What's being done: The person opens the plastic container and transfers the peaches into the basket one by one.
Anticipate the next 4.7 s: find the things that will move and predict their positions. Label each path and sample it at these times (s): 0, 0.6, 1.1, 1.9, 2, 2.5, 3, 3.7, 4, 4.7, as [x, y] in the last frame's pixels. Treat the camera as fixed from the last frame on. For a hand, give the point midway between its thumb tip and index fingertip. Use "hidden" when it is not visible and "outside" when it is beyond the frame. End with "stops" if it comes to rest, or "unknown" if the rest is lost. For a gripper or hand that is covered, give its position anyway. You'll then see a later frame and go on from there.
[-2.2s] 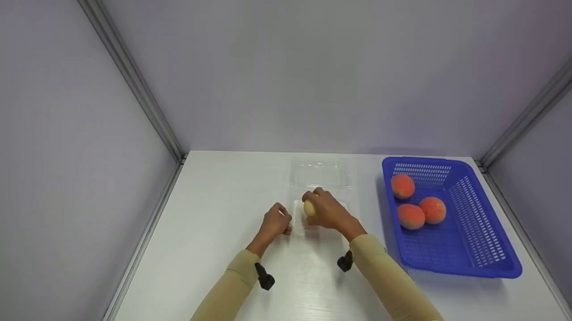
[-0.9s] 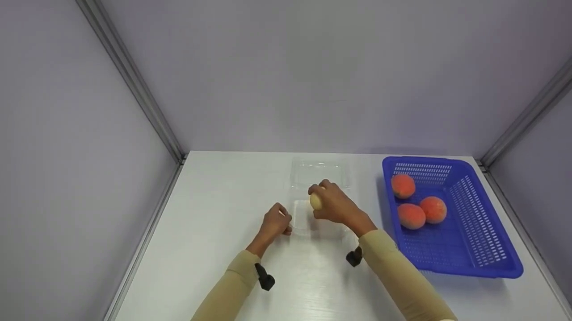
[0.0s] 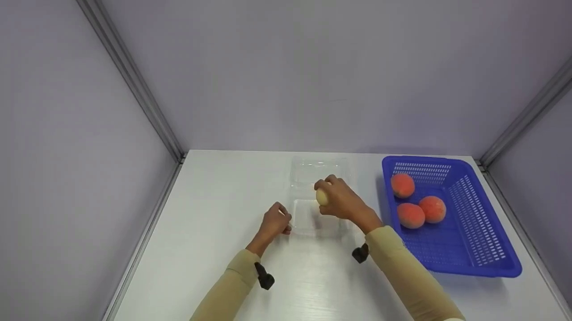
pale yellow peach: [323, 197] [327, 195] [333, 192] [340, 187] [342, 186] [347, 184] [353, 182] [364, 177] [367, 176] hidden
right hand: [318, 198] [322, 196] [328, 194] [334, 188] [336, 187] [342, 184] [347, 182] [358, 177] [361, 176] unknown

